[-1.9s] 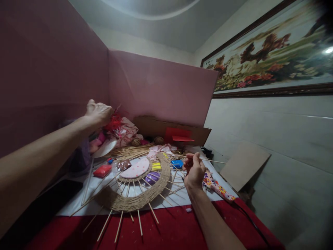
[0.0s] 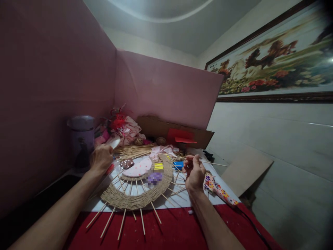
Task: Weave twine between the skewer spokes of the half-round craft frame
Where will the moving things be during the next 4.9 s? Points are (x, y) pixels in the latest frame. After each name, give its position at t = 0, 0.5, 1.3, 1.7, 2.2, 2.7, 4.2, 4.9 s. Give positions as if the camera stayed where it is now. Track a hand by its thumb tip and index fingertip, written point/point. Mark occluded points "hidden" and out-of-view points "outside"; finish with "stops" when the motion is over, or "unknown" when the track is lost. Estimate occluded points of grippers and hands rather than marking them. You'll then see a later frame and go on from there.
long bamboo skewer: (201, 161) (188, 146) (191, 161) (192, 162) (192, 160) (199, 162) stops
right hand: (197, 154)/(188, 158) (193, 141)/(186, 145) (188, 157)/(182, 157) (189, 157)/(183, 158) (190, 157)/(184, 157) stops

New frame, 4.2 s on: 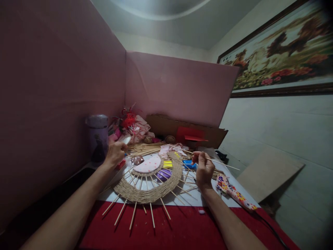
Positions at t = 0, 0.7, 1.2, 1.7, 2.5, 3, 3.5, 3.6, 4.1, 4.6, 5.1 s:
red clay packet: (120, 165) (120, 165) (120, 165) (123, 161) (155, 142) (161, 147) stops
left hand: (123, 150)/(128, 149) (124, 150)/(128, 147) (125, 150)/(127, 150) (125, 163)/(121, 161) (157, 142)/(154, 142) unknown

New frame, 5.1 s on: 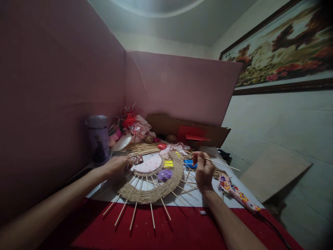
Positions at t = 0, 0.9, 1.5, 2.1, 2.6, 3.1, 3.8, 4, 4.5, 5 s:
long bamboo skewer: (211, 160) (210, 161) (209, 161) (211, 162) (209, 159) (191, 156) (165, 157) (164, 160) (172, 156) (157, 151)
left hand: (128, 168)/(133, 170) (91, 166)/(93, 171) (103, 174)/(108, 176) (144, 137)/(144, 142) (142, 147)/(141, 150) (144, 149)/(145, 147) (153, 152)/(152, 152) (156, 153)/(153, 156) (162, 163)/(159, 169) (170, 158)/(168, 165)
right hand: (201, 153)/(193, 155) (199, 154)/(191, 156) (198, 154)/(191, 156) (199, 154)/(192, 156) (201, 152)/(194, 154) (189, 155)/(185, 154) (158, 155)/(156, 158) (157, 158)/(156, 159) (168, 152)/(165, 153) (152, 154)/(150, 159)

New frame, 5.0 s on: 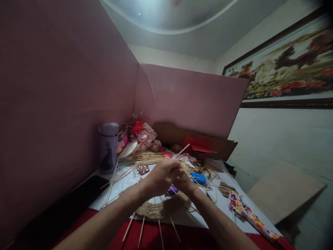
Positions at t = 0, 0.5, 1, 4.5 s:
long bamboo skewer: (169, 162) (157, 172) (146, 145) hidden
left hand: (184, 172)/(182, 180) (156, 162)/(156, 164) (142, 149)/(142, 152) (162, 169)/(162, 171)
right hand: (163, 166)/(161, 170) (180, 157)/(180, 160) (188, 156)/(185, 162) outside/(324, 219)

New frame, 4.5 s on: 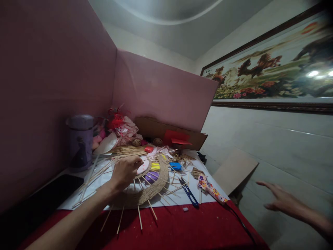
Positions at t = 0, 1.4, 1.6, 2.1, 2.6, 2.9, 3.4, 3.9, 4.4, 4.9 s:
long bamboo skewer: hidden (175, 157) (164, 149) (140, 141) (134, 145) (151, 152) (148, 151) (148, 150) (148, 150) (144, 150)
left hand: (142, 163)/(142, 165) (165, 169)/(169, 169) (159, 160)/(160, 164) (141, 146)/(138, 156) (139, 153)/(136, 157) (154, 165)/(150, 173) (152, 166)/(152, 172) (153, 167)/(152, 174) (151, 166)/(151, 172) (149, 170)/(152, 172)
right hand: (262, 197)/(253, 185) (184, 162)/(176, 165) (174, 158)/(170, 160) (162, 172)/(153, 164) (161, 177)/(153, 173) (161, 181)/(151, 178) (161, 180)/(151, 177) (161, 181)/(152, 178) (160, 183)/(151, 178) (161, 185)/(150, 178)

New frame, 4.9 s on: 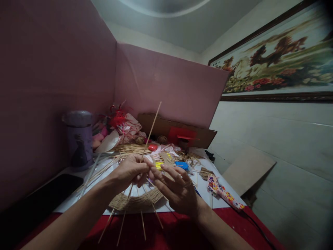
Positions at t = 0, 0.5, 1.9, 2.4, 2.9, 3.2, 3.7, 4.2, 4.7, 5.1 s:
long bamboo skewer: (145, 148) (143, 148) (138, 150) (144, 142) (143, 140) (144, 142) (142, 140) (131, 147) (163, 155) (156, 159)
left hand: (151, 170)/(154, 172) (153, 169)/(155, 169) (157, 167)/(157, 170) (159, 167)/(159, 175) (158, 166)/(156, 174) (160, 167)/(156, 177) (148, 154)/(143, 164) (126, 151)/(122, 157) (169, 170)/(162, 178) (167, 169)/(162, 181)
right hand: (165, 187)/(152, 179) (164, 186)/(154, 178) (167, 185)/(155, 179) (171, 183)/(160, 183) (173, 172)/(166, 176) (173, 170)/(168, 174) (176, 168)/(168, 171) (168, 170)/(167, 179) (171, 165)/(167, 173) (169, 167)/(164, 173)

